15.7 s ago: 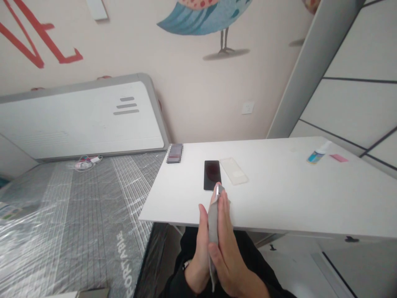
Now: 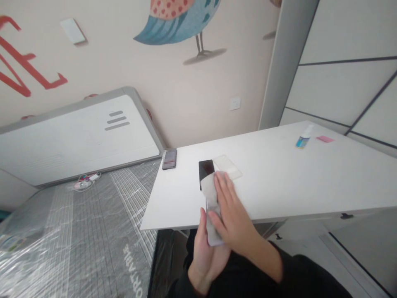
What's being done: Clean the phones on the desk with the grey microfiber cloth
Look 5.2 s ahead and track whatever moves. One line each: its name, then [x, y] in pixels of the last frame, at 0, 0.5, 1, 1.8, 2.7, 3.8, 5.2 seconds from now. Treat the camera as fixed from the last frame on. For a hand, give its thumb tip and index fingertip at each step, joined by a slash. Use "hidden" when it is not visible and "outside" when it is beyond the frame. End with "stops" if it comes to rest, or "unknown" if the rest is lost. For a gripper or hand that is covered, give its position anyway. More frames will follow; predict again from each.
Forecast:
lavender smartphone: [215, 222] [223, 224] [221, 227] [215, 230] [215, 217] [228, 214] [227, 216]
grey microfiber cloth: [212, 197] [220, 193] [216, 199] [273, 158] [285, 163] stops
clear phone case: [228, 166] [228, 166] [228, 166] [228, 166] [233, 201] [235, 203] [226, 213]
left hand: [204, 211]/[218, 200] [208, 210]/[222, 201] [209, 211]/[225, 205] [201, 217]/[225, 214] [218, 231]/[212, 205] [232, 233]/[231, 208] [220, 224]/[220, 221]
right hand: [210, 216]/[214, 183] [206, 218]/[207, 185] [207, 226]/[202, 193] [270, 154]/[278, 138] [250, 210]/[240, 196] [241, 197]/[235, 192] [244, 196]/[233, 189]

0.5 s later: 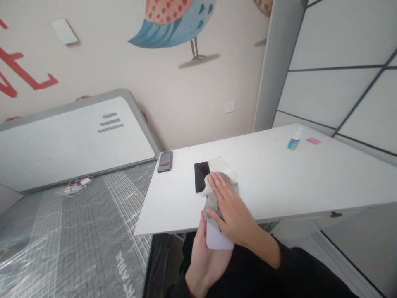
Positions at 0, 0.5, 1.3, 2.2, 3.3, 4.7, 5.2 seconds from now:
lavender smartphone: [219, 228] [217, 230] [212, 234] [211, 220] [224, 217] [223, 219] [221, 220]
grey microfiber cloth: [216, 195] [212, 202] [267, 160] [278, 165] stops
clear phone case: [223, 167] [223, 167] [223, 167] [229, 204] [231, 206] [221, 216] [219, 215]
left hand: [204, 213]/[218, 204] [205, 215]/[221, 208] [197, 221]/[221, 217] [214, 235]/[208, 208] [228, 236]/[228, 210] [216, 228]/[216, 224] [210, 228]/[211, 223]
right hand: [202, 221]/[203, 188] [203, 230]/[198, 197] [264, 156]/[271, 141] [246, 212]/[236, 198] [237, 199]/[231, 194] [239, 199]/[229, 192] [237, 200]/[231, 197]

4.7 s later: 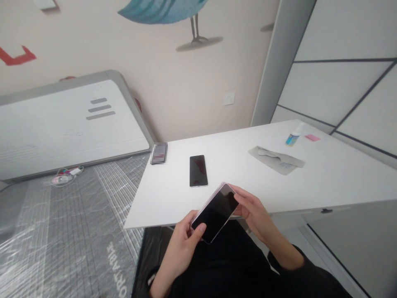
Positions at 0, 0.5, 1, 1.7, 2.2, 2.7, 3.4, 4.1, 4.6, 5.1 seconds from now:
lavender smartphone: [215, 213] [213, 214] [209, 212] [217, 198] [220, 200] [223, 192] [224, 193] [217, 199] [216, 200] [220, 200]
grey microfiber cloth: [276, 160] [276, 160] [276, 160] [276, 160] [264, 155] [215, 205] [216, 204] [225, 193] [226, 190] [232, 192]
clear phone case: [214, 211] [212, 210] [209, 212] [218, 200] hidden hidden hidden hidden hidden hidden
left hand: [208, 222]/[209, 218] [201, 222]/[203, 216] [198, 216]/[200, 212] [206, 214]/[202, 193] [212, 218]/[201, 187] [212, 216]/[198, 185] [216, 216]/[195, 184] [216, 215]/[197, 183] [218, 215]/[196, 183] [220, 217]/[197, 183]
right hand: [233, 193]/[223, 185] [231, 194]/[225, 191] [231, 195]/[222, 187] [234, 189]/[228, 182] [271, 158]/[264, 159] [205, 239]/[200, 209] [211, 233]/[207, 199] [209, 221]/[212, 189] [213, 214]/[214, 186] [222, 209]/[222, 185]

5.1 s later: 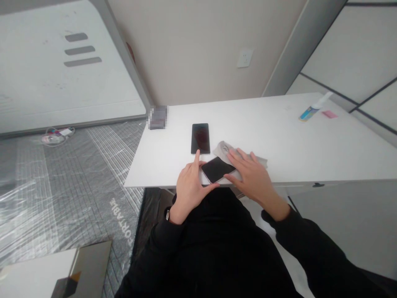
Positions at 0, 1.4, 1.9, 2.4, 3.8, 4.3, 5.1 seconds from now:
lavender smartphone: [221, 167] [225, 160] [218, 166] [218, 166] [225, 160] [225, 161] [222, 165]
grey microfiber cloth: [238, 158] [223, 171] [232, 160] [239, 154] [225, 174] [223, 172] [228, 168]
left hand: [218, 182]/[199, 149] [210, 178]/[196, 150] [212, 180]/[196, 149] [212, 181]/[198, 149] [211, 179]/[199, 150] [210, 179]/[199, 150] [216, 184]/[201, 151]
right hand: [222, 175]/[224, 154] [196, 200]/[201, 167] [204, 185]/[209, 158] [212, 174]/[217, 151] [205, 206]/[205, 175] [198, 201]/[201, 169] [224, 190]/[221, 167]

